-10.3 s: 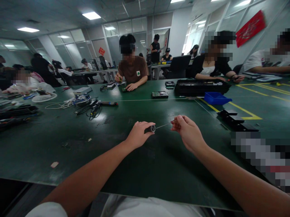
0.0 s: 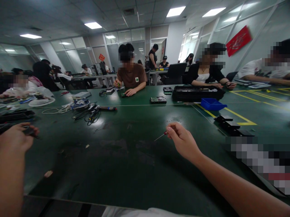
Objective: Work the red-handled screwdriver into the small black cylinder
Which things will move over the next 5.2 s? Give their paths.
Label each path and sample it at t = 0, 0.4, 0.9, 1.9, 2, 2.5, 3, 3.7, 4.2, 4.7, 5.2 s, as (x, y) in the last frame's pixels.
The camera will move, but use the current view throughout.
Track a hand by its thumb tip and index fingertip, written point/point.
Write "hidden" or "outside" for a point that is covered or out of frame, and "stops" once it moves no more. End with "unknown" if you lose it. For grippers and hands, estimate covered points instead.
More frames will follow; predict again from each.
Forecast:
small black cylinder with silver rim: hidden (111, 120) (150, 138) (149, 135) stops
right hand: (167, 127)/(166, 130) (167, 128)/(165, 128) (166, 131)/(167, 136) (167, 129)/(169, 133) (166, 130)/(171, 135) (169, 128)/(166, 130) (168, 129)/(164, 130) (166, 132)/(164, 126) stops

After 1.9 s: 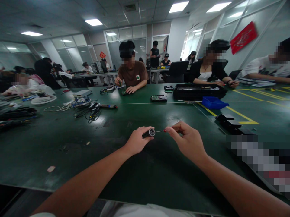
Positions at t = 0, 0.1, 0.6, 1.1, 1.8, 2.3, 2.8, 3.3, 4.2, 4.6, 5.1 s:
right hand: (167, 127)/(169, 131) (166, 128)/(171, 133) (169, 125)/(166, 129) (168, 127)/(164, 128) (166, 130)/(164, 124) (167, 130)/(163, 125) (167, 129)/(163, 125) (169, 127)/(164, 125) (174, 120)/(171, 125) (171, 123)/(169, 126) (168, 127)/(167, 130)

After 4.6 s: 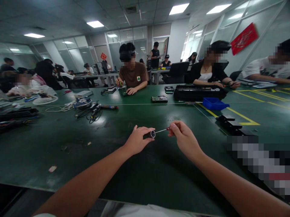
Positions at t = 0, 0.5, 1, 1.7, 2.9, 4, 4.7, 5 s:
right hand: (171, 124)/(169, 127) (168, 127)/(167, 130) (168, 128)/(164, 127) (166, 130)/(162, 126) (167, 129)/(164, 126) (169, 123)/(167, 127) (167, 124)/(167, 130) (167, 128)/(165, 129)

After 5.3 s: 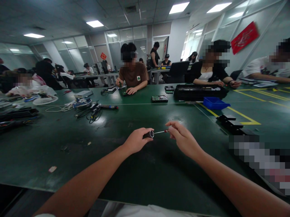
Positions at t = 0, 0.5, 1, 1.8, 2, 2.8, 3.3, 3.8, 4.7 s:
red-handled screwdriver: (166, 131) (168, 128) (169, 128) (166, 128) (166, 129) (166, 131) (167, 132) (170, 129) (172, 125)
small black cylinder with silver rim: (149, 134) (151, 135) (149, 135) (149, 133) (149, 133) (149, 134) (150, 135) (148, 134) (145, 130)
left hand: (152, 139)/(155, 131) (152, 138)/(155, 130) (151, 139)/(154, 130) (151, 138)/(155, 129) (151, 137)/(155, 129) (152, 139)/(155, 130) (153, 139)/(155, 131) (151, 138)/(154, 130) (146, 132)/(147, 129)
right hand: (170, 126)/(165, 126) (172, 122)/(170, 126) (172, 121)/(169, 125) (170, 124)/(167, 127) (170, 124)/(167, 126) (170, 125)/(166, 130) (170, 126)/(166, 124) (173, 121)/(172, 126) (178, 118)/(175, 122)

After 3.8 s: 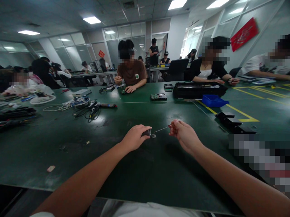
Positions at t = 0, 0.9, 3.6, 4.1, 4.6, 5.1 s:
small black cylinder with silver rim: hidden hidden hidden hidden (53, 125) (140, 120)
left hand: (150, 136)/(153, 128) (145, 130)/(146, 127) unknown
right hand: (172, 119)/(171, 124) (177, 116)/(173, 120) (174, 117)/(171, 122) (174, 118)/(171, 122) (171, 118)/(168, 123) (169, 121)/(167, 124)

